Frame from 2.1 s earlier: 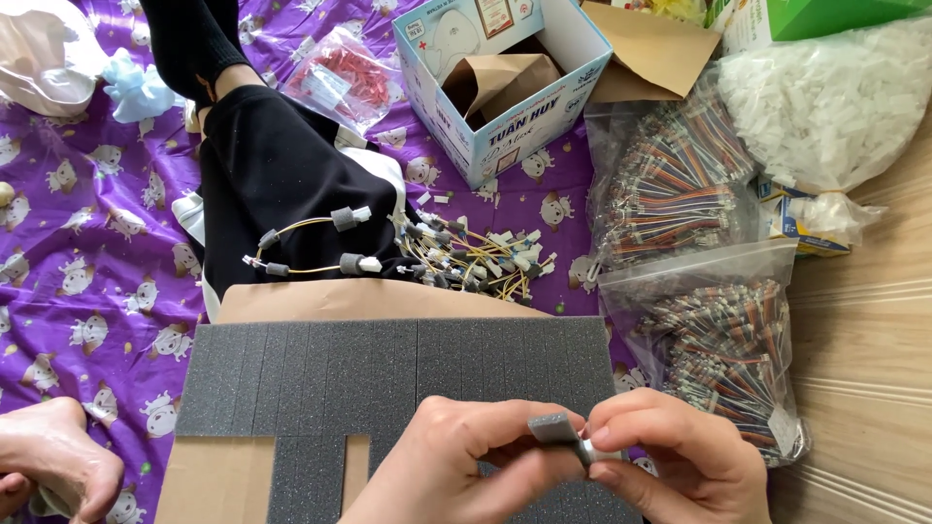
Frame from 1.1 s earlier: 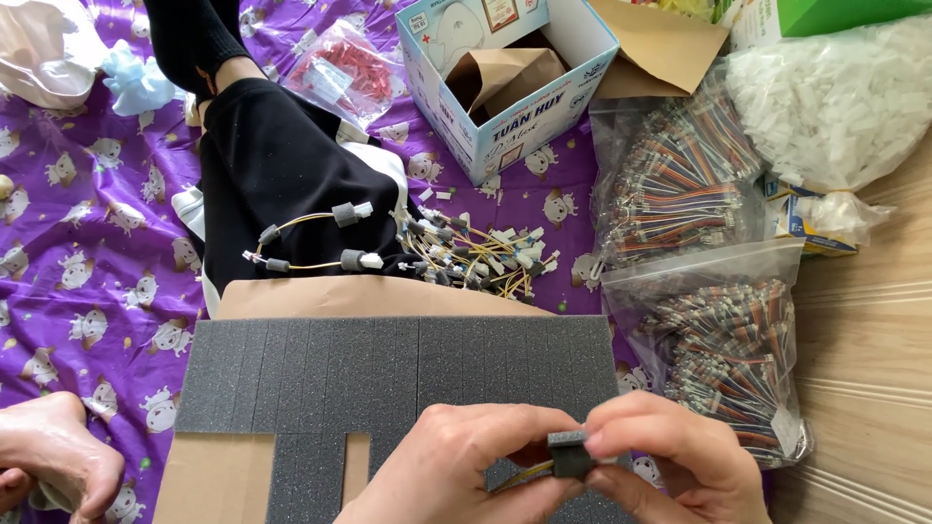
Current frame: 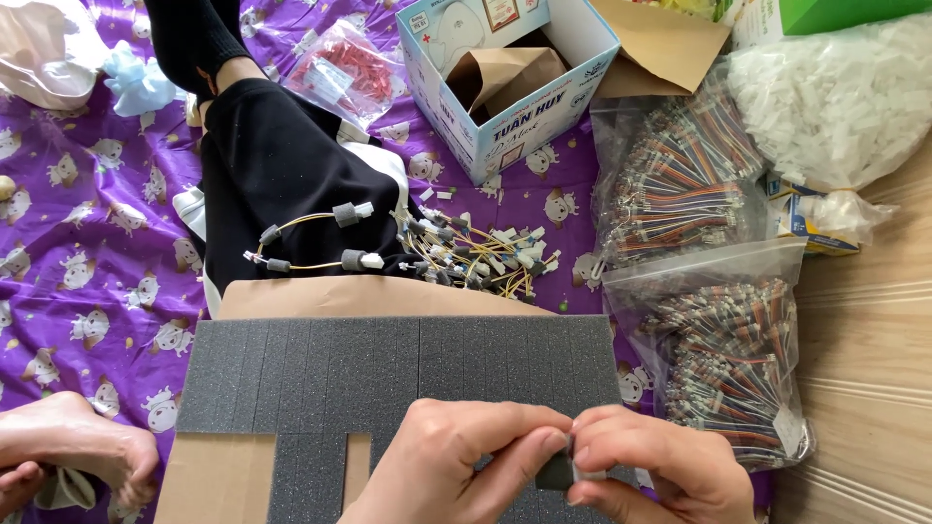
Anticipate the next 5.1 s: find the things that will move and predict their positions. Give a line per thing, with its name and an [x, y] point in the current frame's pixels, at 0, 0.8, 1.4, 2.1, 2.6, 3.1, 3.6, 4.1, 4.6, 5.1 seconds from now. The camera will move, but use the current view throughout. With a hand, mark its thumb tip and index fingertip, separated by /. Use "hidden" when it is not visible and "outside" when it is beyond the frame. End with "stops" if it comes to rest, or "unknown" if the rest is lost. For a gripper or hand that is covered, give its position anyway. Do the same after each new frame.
yellow wire cable with white connectors: [561, 472] [425, 309] [308, 232] stops
gray foam strip: [555, 469] [437, 306] [346, 234] stops
yellow wire cable with white connectors: hidden hidden hidden [609, 169] [397, 307] [471, 311] [482, 348] [431, 380] stops
gray foam strip: hidden hidden hidden [353, 475] [311, 442] [383, 383] [417, 424] [494, 408] stops
left hand: [548, 445]/[564, 435] [413, 330]/[432, 309] [389, 434]/[388, 387] [379, 508]/[399, 476] [244, 496]/[179, 431] [439, 454]/[446, 439] [405, 408]/[411, 416] [494, 432]/[479, 456] [495, 428]/[481, 461] [497, 424]/[487, 462]
right hand: [575, 497]/[587, 466] [586, 315]/[570, 310] [517, 270]/[523, 251] [618, 195]/[601, 203] [423, 361]/[404, 371] [497, 367]/[478, 386] [515, 383]/[481, 358] [530, 419]/[522, 408] [530, 423]/[527, 410] [529, 421]/[529, 411]

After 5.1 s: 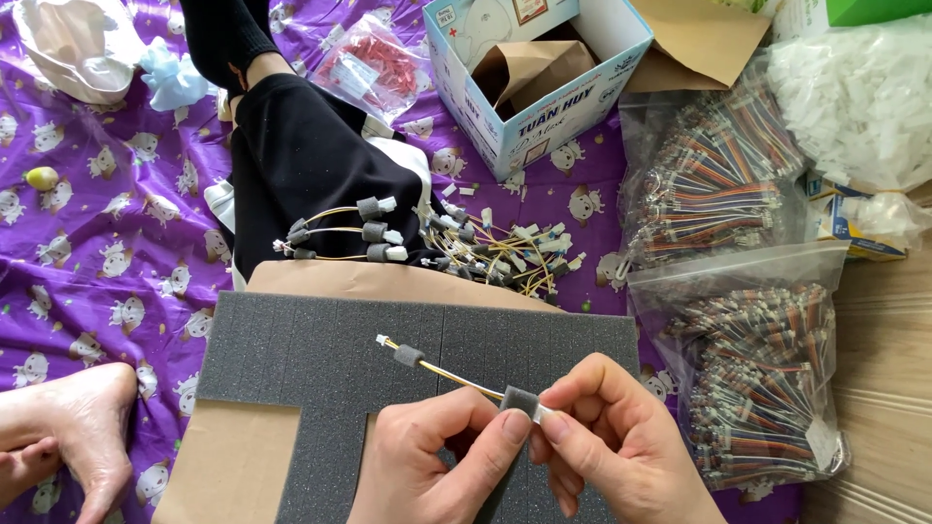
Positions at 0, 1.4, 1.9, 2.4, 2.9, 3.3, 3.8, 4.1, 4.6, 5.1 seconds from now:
yellow wire cable with white connectors: [457, 378] [478, 405] [487, 447] [501, 445] [489, 473] [488, 469] [511, 477] [501, 481] [513, 471] [492, 470]
gray foam strip: [518, 406] [542, 378] [510, 399] [542, 454] [530, 448] [526, 449] [528, 468] [526, 466] [528, 465] [520, 463]
left hand: [519, 424]/[509, 462] [502, 483]/[485, 443] [515, 428]/[520, 430] [555, 501]/[546, 427] [549, 482]/[548, 434] [552, 490]/[550, 427] [545, 501]/[552, 446] [545, 501]/[548, 435] [551, 493]/[545, 437] [527, 476]/[503, 470]
right hand: [552, 422]/[552, 411] [569, 470]/[564, 437] [564, 484]/[556, 450] [578, 460]/[573, 427] [579, 461]/[571, 436] [573, 469]/[568, 435] [571, 493]/[567, 459] [566, 491]/[567, 455] [561, 481]/[569, 458] [553, 466]/[548, 461]

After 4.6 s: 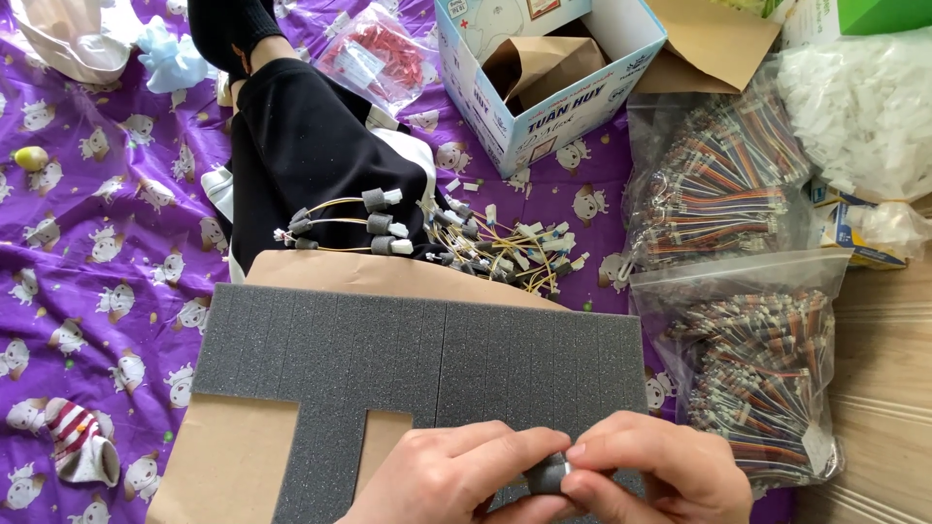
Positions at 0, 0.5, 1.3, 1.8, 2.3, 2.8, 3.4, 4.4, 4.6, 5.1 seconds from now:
yellow wire cable with white connectors: [532, 480] [506, 476] [345, 214] stops
gray foam strip: [546, 475] [535, 470] [385, 224] stops
yellow wire cable with white connectors: hidden hidden [558, 241] [639, 228] [634, 131] [409, 346] [464, 319] [418, 382] [421, 382] [438, 371]
gray foam strip: hidden hidden hidden [424, 465] [431, 479] [321, 414] [437, 388] [479, 410] [483, 412] [490, 395]
left hand: [562, 501]/[556, 443] [536, 482]/[513, 475] [375, 281]/[379, 250] [412, 499]/[428, 471] [404, 482]/[425, 454] [247, 440]/[185, 383] [425, 423]/[420, 389] [480, 430]/[469, 452] [482, 431]/[470, 457] [478, 423]/[463, 452]
right hand: [570, 488]/[579, 464] [561, 472]/[556, 467] [589, 246]/[585, 241] [670, 221]/[661, 229] [678, 166]/[667, 177] [462, 349]/[443, 346] [528, 353]/[502, 366] [508, 427]/[513, 407] [512, 430]/[518, 409] [501, 457]/[498, 436]

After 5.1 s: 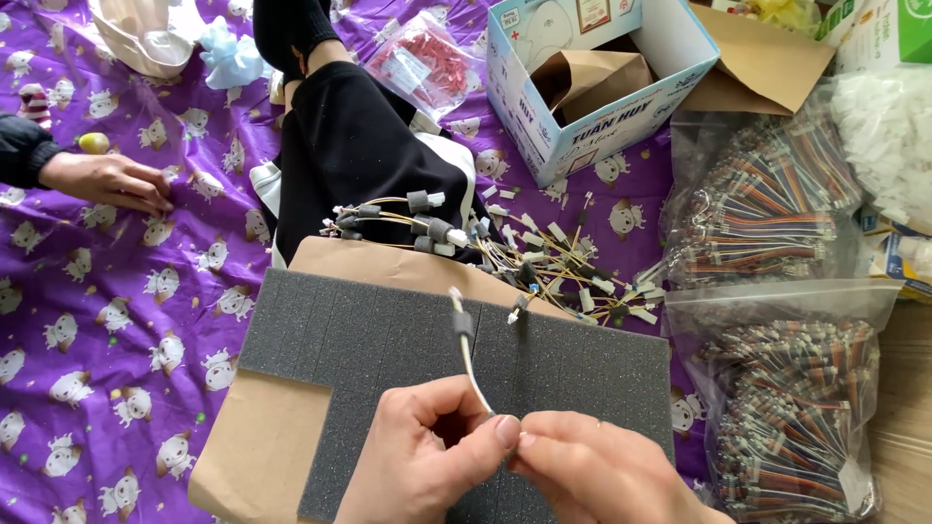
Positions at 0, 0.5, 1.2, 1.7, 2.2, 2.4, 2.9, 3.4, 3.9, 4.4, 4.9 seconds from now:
yellow wire cable with white connectors: [472, 376] [439, 420] [470, 456] [486, 444] [494, 451] [483, 472] [497, 480] [496, 473] [514, 417] [424, 281] [386, 245]
gray foam strip: [521, 403] [528, 387] [496, 433] [515, 411] [511, 433] [514, 446] [521, 456] [527, 464] [485, 361] [449, 275] [424, 228]
yellow wire cable with white connectors: [539, 287] [539, 287] [539, 287] [539, 287] [539, 287] [539, 287] [539, 287] [539, 287] [539, 287] [541, 288] [481, 297]
left hand: [509, 429]/[492, 457] [518, 451]/[501, 381] [508, 421]/[475, 440] [498, 433]/[505, 426] [524, 474]/[530, 424] [529, 491]/[532, 426] [529, 497]/[539, 447] [532, 498]/[540, 438] [508, 416]/[520, 392] [409, 284]/[413, 263] [466, 330]/[474, 297]
right hand: [530, 465]/[531, 443] [552, 477]/[558, 452] [541, 500]/[535, 480] [551, 466]/[547, 445] [555, 478]/[552, 438] [560, 472]/[555, 440] [553, 487]/[547, 450] [553, 478]/[558, 458] [552, 429]/[549, 408] [571, 298]/[545, 277] [512, 316]/[495, 294]

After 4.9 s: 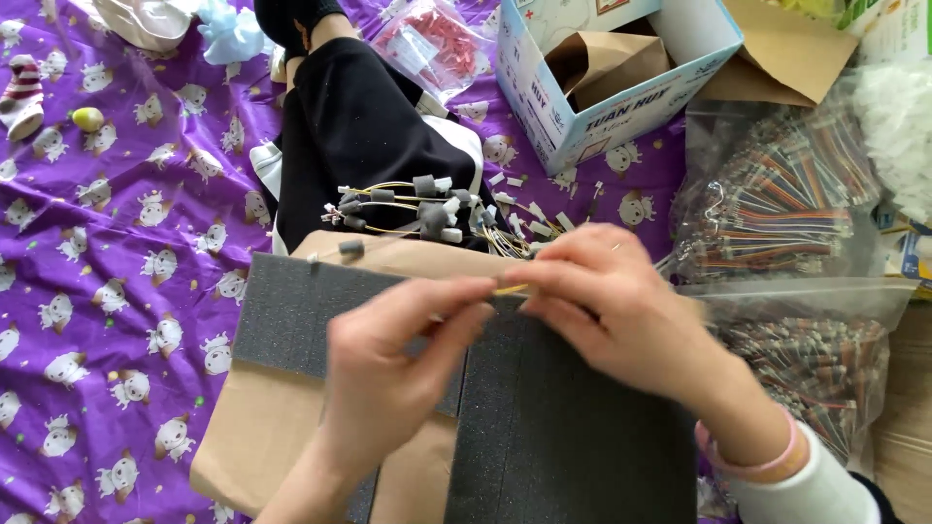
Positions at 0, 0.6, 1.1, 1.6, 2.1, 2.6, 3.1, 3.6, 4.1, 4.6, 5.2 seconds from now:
yellow wire cable with white connectors: [507, 290] [490, 289] [402, 359] [404, 349] [402, 346] [399, 342] [529, 308] [430, 325] [444, 354] [441, 348] [414, 324]
gray foam strip: hidden hidden [378, 437] [340, 443] [367, 450] outside [457, 421] [444, 435] [463, 387] [470, 397] [471, 397]
left hand: [481, 323]/[491, 289] [418, 368]/[399, 303] [351, 500]/[354, 425] [295, 503]/[306, 437] [401, 444]/[367, 393] [366, 504]/[373, 498] [484, 448]/[445, 397] [459, 422]/[457, 421] [480, 361]/[476, 358] [486, 360]/[481, 371] [487, 359]/[484, 373]
right hand: [528, 309]/[511, 286] [539, 307]/[521, 276] [455, 368]/[438, 344] [454, 359]/[439, 336] [451, 357]/[439, 335] [449, 354]/[437, 333] [546, 352]/[512, 376] [516, 351]/[485, 321] [530, 351]/[518, 323] [538, 357]/[524, 321] [526, 377]/[524, 342]

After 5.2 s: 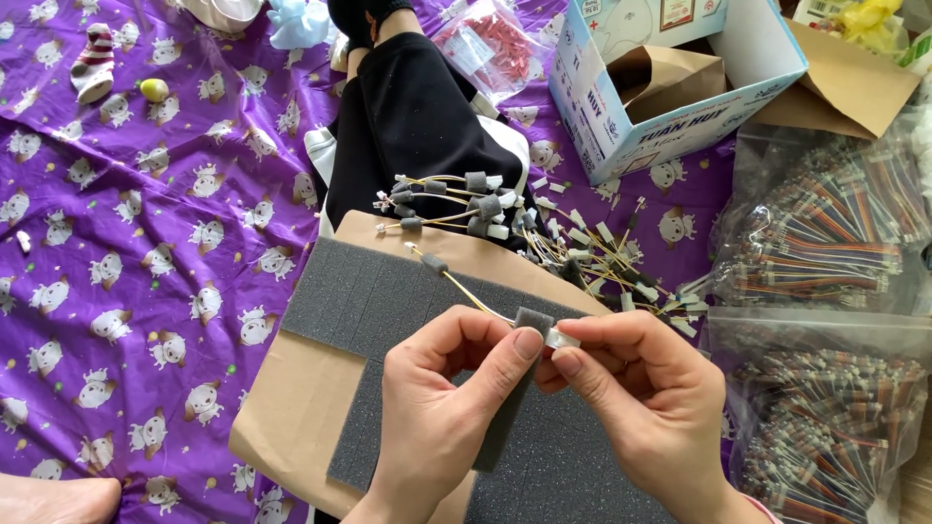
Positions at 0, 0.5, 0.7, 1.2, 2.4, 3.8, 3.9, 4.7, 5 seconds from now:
yellow wire cable with white connectors: [475, 300] [475, 298] [464, 286] [452, 335] [480, 402] [487, 428] [484, 430] [434, 173] [453, 172]
gray foam strip: [510, 381] [507, 382] [487, 406] [524, 360] [541, 407] [530, 405] [532, 412] [489, 222] [477, 171]
left hand: [530, 345]/[524, 359] [528, 344]/[524, 357] [525, 344]/[519, 363] [532, 377]/[525, 339] [536, 433]/[540, 358] [533, 446]/[546, 391] [533, 447]/[550, 394] [482, 220]/[492, 212] [469, 226]/[483, 182]
right hand: [564, 367]/[564, 334] [556, 373]/[559, 340] [549, 384]/[540, 364] [559, 394]/[556, 367] [564, 404]/[561, 370] [562, 431]/[558, 397] [556, 436]/[556, 406] [640, 236]/[633, 228] [617, 262]/[628, 267]

